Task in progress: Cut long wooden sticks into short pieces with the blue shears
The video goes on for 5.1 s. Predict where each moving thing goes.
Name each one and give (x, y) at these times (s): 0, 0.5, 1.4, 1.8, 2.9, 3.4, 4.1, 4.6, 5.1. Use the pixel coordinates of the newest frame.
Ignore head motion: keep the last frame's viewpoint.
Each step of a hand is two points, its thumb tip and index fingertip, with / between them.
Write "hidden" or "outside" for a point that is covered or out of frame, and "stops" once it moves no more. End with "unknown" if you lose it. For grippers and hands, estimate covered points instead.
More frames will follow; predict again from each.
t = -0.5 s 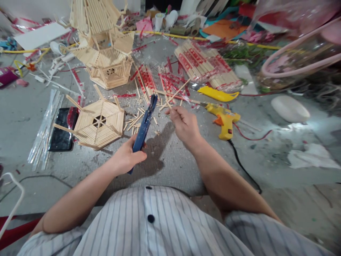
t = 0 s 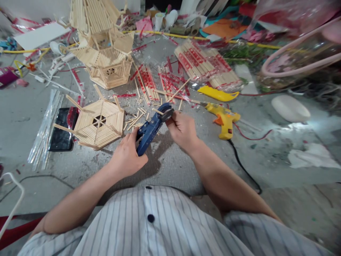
left hand: (142, 152)/(137, 127) (141, 153)/(138, 128) (142, 152)/(142, 137) (142, 152)/(142, 140) (145, 160)/(150, 137) (144, 157)/(147, 137) (142, 155)/(144, 136) (142, 154)/(144, 138) (143, 157)/(145, 131)
right hand: (165, 117)/(165, 125) (164, 118)/(162, 125) (162, 118)/(158, 121) (164, 115)/(164, 126) (171, 120)/(170, 127) (166, 120)/(165, 125) (164, 121)/(161, 122) (165, 117)/(165, 128) (167, 119)/(171, 126)

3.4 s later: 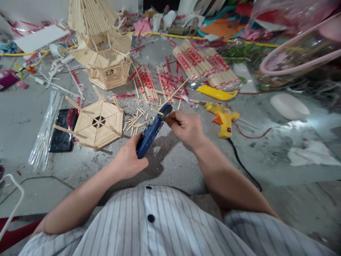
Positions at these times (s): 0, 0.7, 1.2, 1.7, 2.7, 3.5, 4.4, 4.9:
left hand: (143, 157)/(146, 137) (141, 155)/(143, 136) (142, 154)/(143, 138) (142, 157)/(144, 131) (143, 157)/(143, 129) (141, 155)/(141, 133) (142, 156)/(140, 125) (141, 154)/(143, 133)

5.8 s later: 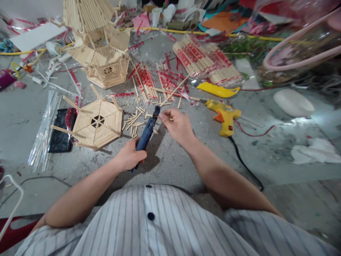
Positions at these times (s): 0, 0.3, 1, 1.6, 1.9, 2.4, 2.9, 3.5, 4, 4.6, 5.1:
blue shears: (148, 132) (155, 126) (156, 125) (156, 125) (156, 124) (149, 127) (152, 132) stops
thin wooden stick: (166, 117) (165, 115) (165, 113) (165, 113) (166, 113) (162, 110) (172, 113) (175, 107) stops
left hand: (145, 155)/(147, 148) (153, 151)/(154, 141) (158, 149)/(155, 134) (156, 149)/(154, 137) (157, 149)/(154, 136) (151, 152)/(153, 145) (150, 160)/(158, 151) (152, 160)/(157, 151) (154, 159)/(154, 151) stops
right hand: (159, 113)/(161, 118) (143, 126)/(149, 125) (143, 132)/(149, 127) (143, 131)/(149, 126) (143, 131)/(149, 127) (145, 124)/(147, 125) (171, 106)/(173, 111) (175, 103)/(176, 105) (173, 106)/(176, 105) (174, 106)/(176, 106) (175, 103)/(176, 105)

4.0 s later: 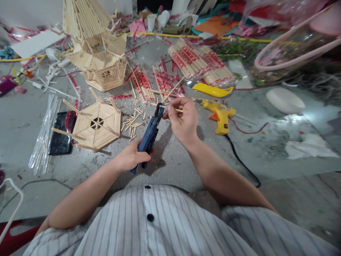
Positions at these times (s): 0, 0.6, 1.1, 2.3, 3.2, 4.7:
left hand: (152, 158)/(153, 151) (151, 157)/(151, 151) (150, 157)/(150, 152) (145, 151)/(143, 132) (144, 150)/(143, 133) (144, 149)/(143, 137)

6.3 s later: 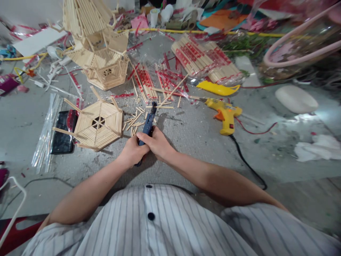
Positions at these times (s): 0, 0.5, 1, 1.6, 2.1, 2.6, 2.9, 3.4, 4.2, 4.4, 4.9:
blue shears: (148, 127) (148, 126) (129, 108) (129, 108) (132, 109) (134, 109) (141, 113) (151, 123) stops
thin wooden stick: (163, 107) (145, 173) (145, 173) hidden hidden (137, 179) (171, 111) (174, 103) (166, 104) stops
left hand: (150, 145)/(147, 147) (150, 146)/(147, 146) (139, 138)/(134, 131) (140, 138)/(135, 130) (140, 139)/(136, 126) (141, 140)/(137, 124) (142, 143)/(140, 127) (145, 148)/(142, 128) (145, 147)/(143, 128) (145, 147)/(143, 130) (145, 146)/(144, 131)
right hand: (137, 133)/(139, 129) (136, 132)/(141, 129) (140, 175)/(146, 168) (141, 176)/(141, 170) (141, 188)/(140, 183) (143, 178)/(143, 177) (163, 112)/(165, 115) (175, 101)/(177, 107) (170, 107)/(172, 107) stops

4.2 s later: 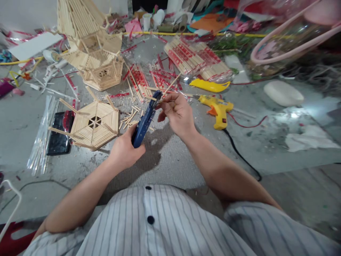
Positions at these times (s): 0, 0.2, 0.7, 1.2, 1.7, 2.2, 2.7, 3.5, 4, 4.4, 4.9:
left hand: (141, 144)/(139, 126) (141, 144)/(139, 127) (141, 143)/(140, 129) (141, 141)/(140, 130) (141, 142)/(141, 131) (140, 144)/(140, 134) (140, 146)/(142, 134) (143, 150)/(144, 146) (142, 147)/(142, 144) (142, 147)/(143, 137) (141, 146)/(142, 134)
right hand: (162, 102)/(165, 103) (163, 101)/(165, 103) (163, 101)/(167, 104) (166, 99)/(164, 101) (174, 94)/(159, 111) (166, 98)/(159, 115) (166, 101)/(158, 113) (163, 103)/(161, 114) (162, 105)/(160, 109) stops

